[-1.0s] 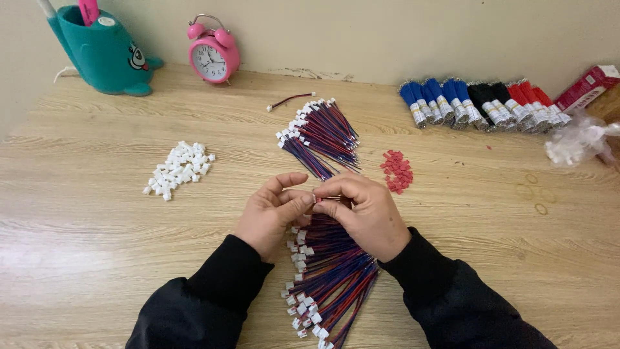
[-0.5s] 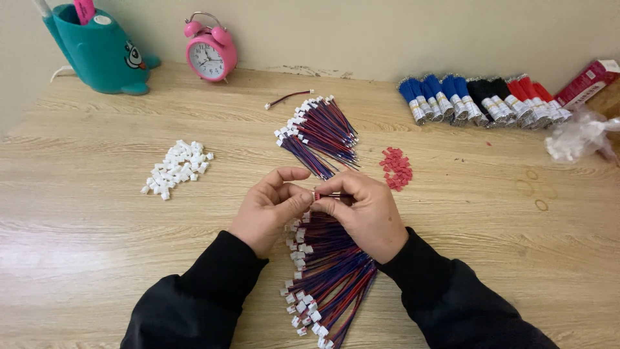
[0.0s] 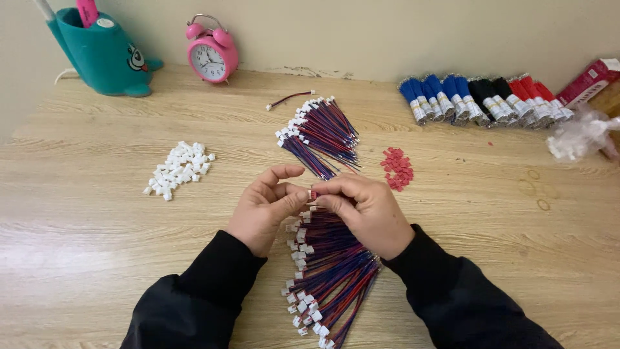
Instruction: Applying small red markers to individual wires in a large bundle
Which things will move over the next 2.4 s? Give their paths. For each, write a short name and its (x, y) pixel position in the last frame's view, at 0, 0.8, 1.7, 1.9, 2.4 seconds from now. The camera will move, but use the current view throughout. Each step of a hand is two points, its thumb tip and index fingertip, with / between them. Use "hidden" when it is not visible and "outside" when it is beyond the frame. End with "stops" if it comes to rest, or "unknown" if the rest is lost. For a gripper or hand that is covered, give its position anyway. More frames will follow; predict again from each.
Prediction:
left hand: (308, 195)/(302, 173) (314, 204)/(312, 177) (319, 208)/(321, 184) (313, 203)/(312, 171) (318, 206)/(313, 176)
right hand: (317, 195)/(312, 188) (317, 202)/(314, 199) stops

